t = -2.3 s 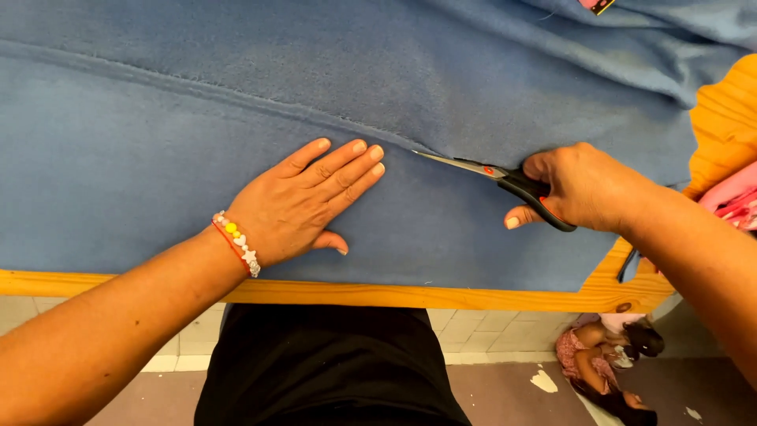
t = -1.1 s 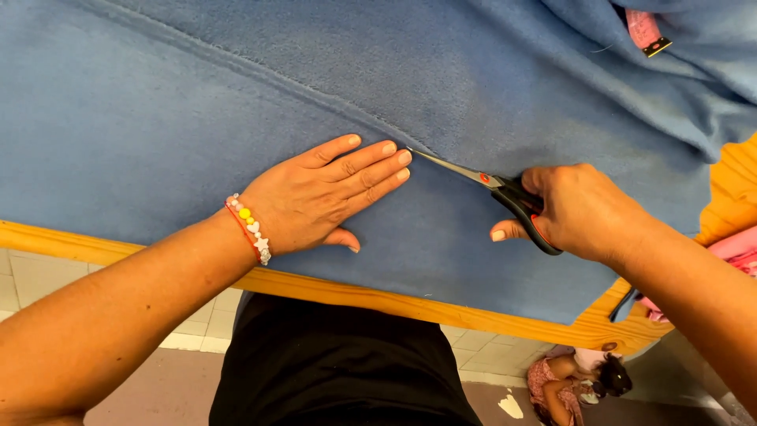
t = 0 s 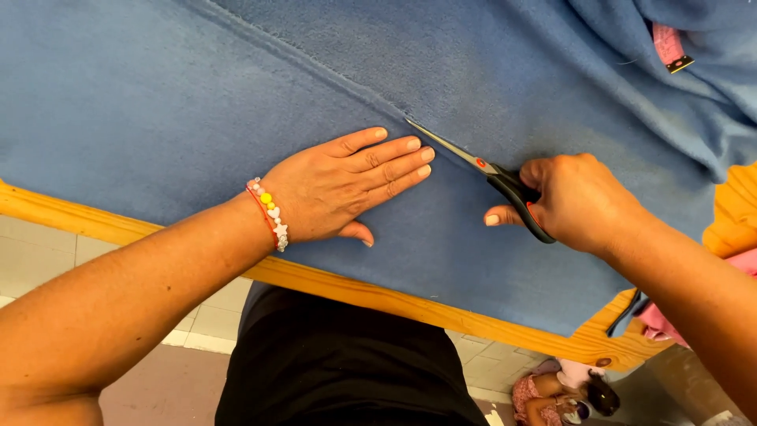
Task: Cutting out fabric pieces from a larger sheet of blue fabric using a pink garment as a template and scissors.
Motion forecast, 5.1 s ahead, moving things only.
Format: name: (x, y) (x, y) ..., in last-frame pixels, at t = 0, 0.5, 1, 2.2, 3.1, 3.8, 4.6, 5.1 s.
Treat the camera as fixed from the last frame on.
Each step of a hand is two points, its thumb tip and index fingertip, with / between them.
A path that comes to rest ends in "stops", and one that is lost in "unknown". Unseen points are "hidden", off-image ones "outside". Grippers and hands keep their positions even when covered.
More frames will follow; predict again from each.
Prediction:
black-handled scissors with red accents: (493, 172) (485, 164) (471, 154) (446, 140) (427, 134) (428, 134) (412, 121) (396, 112)
left hand: (370, 243)/(427, 170) (371, 243)/(429, 171) (370, 245)/(430, 176) (279, 227)/(334, 131) (231, 200)/(268, 96) stops
right hand: (485, 221)/(550, 208) (475, 215)/(540, 202) (461, 209)/(526, 196) (435, 201)/(500, 177) (416, 196)/(481, 172) (420, 196)/(482, 170) (407, 180)/(474, 158) (391, 175)/(461, 150)

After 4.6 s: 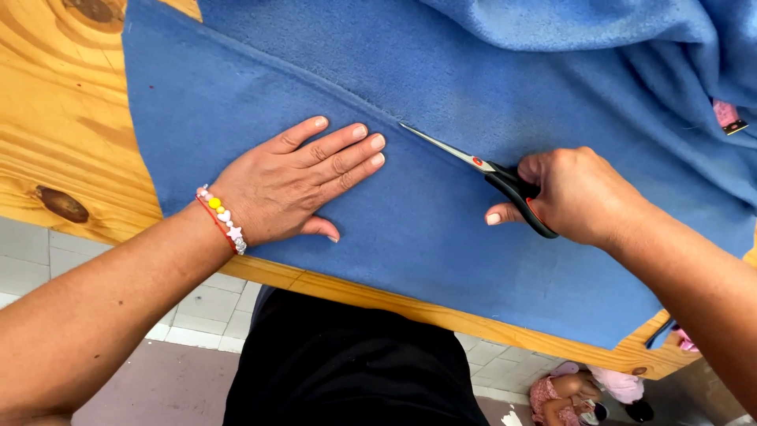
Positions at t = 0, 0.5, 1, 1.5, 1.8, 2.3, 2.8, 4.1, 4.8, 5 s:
black-handled scissors with red accents: (490, 170) (478, 164) (466, 160) (457, 152) (439, 147) (440, 149) (431, 142) (384, 121) (363, 113) (355, 107)
left hand: (334, 239)/(380, 159) (333, 239)/(380, 160) (333, 243)/(381, 165) (332, 244)/(382, 165) (332, 244)/(382, 165) (284, 212)/(302, 111) (273, 197)/(270, 94) (273, 198)/(265, 98) stops
right hand: (486, 222)/(547, 204) (473, 218)/(537, 199) (462, 214)/(523, 196) (450, 207)/(513, 188) (431, 207)/(498, 181) (435, 211)/(493, 183) (428, 198)/(489, 177) (383, 185)/(444, 161) (362, 179)/(427, 151) (356, 173)/(422, 147)

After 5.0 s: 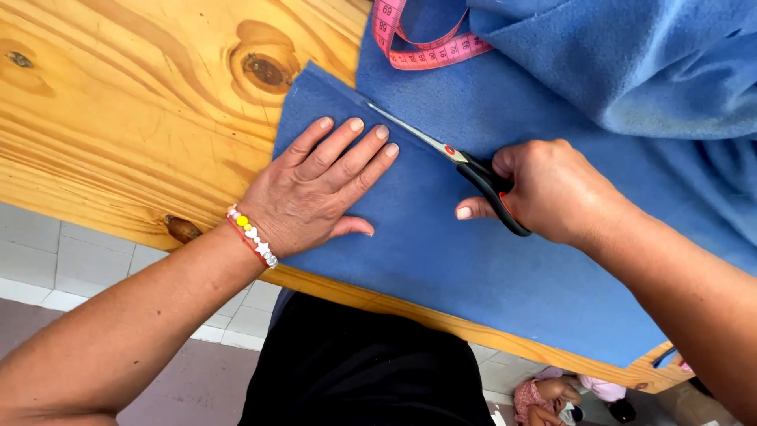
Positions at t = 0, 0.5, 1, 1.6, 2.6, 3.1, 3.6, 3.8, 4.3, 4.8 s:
black-handled scissors with red accents: (461, 160) (453, 152) (442, 145) (422, 139) (597, 240) (668, 322) (685, 342) (678, 323) (661, 368) (636, 381)
left hand: (371, 229)/(393, 151) (372, 229)/(394, 151) (375, 233)/(392, 154) (375, 232)/(392, 154) (383, 231)/(393, 146) (414, 244)/(408, 138) (445, 278)/(468, 199) (449, 288)/(476, 218) (409, 239)/(411, 172) (393, 235)/(395, 162)
right hand: (456, 217)/(522, 202) (451, 209)/(518, 193) (439, 204)/(507, 188) (414, 205)/(491, 182) (550, 268)/(591, 273) (625, 302)/(668, 321) (656, 314)/(675, 330) (651, 302)/(672, 321) (640, 341)/(666, 369) (602, 354)/(614, 362)

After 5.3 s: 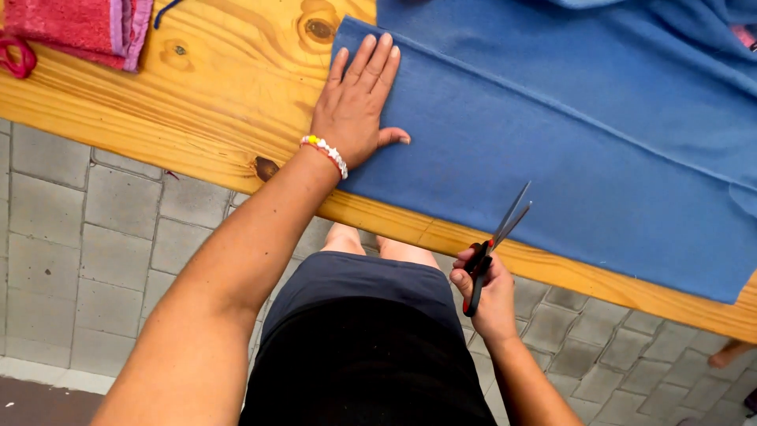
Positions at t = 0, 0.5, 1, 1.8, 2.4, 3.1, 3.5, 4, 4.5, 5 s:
black-handled scissors with red accents: (488, 248) (398, 268) (340, 265) (355, 286) (349, 278) (343, 230) stops
left hand: (413, 143)/(398, 53) (394, 152)/(392, 62) (335, 171)/(336, 143) (349, 186)/(339, 185) (353, 184)/(348, 186) (343, 189)/(336, 193) stops
right hand: (452, 274)/(461, 260) (380, 313)/(392, 304) (313, 291)/(315, 293) (331, 308)/(334, 314) (325, 304)/(330, 308) (312, 251)/(318, 257) (313, 249)/(322, 252) (312, 245)/(319, 254) (312, 246)/(321, 256) (315, 249)/(325, 262)

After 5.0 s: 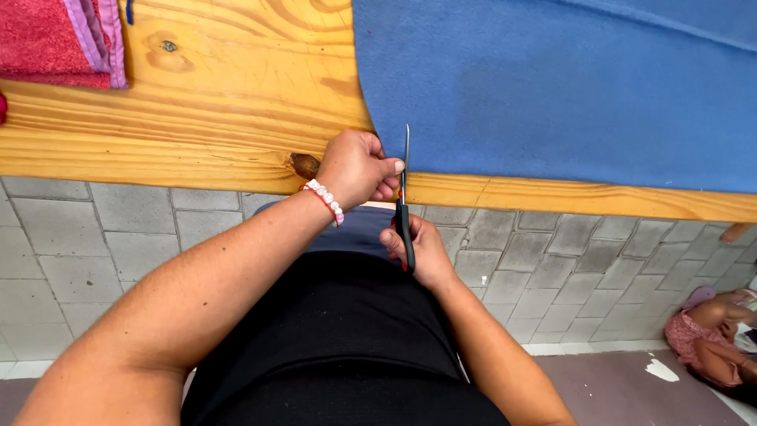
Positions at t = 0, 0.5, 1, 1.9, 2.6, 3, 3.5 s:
black-handled scissors with red accents: (402, 199) (404, 193) (404, 189) (407, 179) (409, 165) (412, 155) (415, 142)
right hand: (378, 230)/(389, 239) (378, 225)/(391, 234) (382, 219)/(394, 238) (385, 204)/(397, 233) (388, 188)/(397, 219) (391, 181)/(401, 213) (394, 167)/(402, 198)

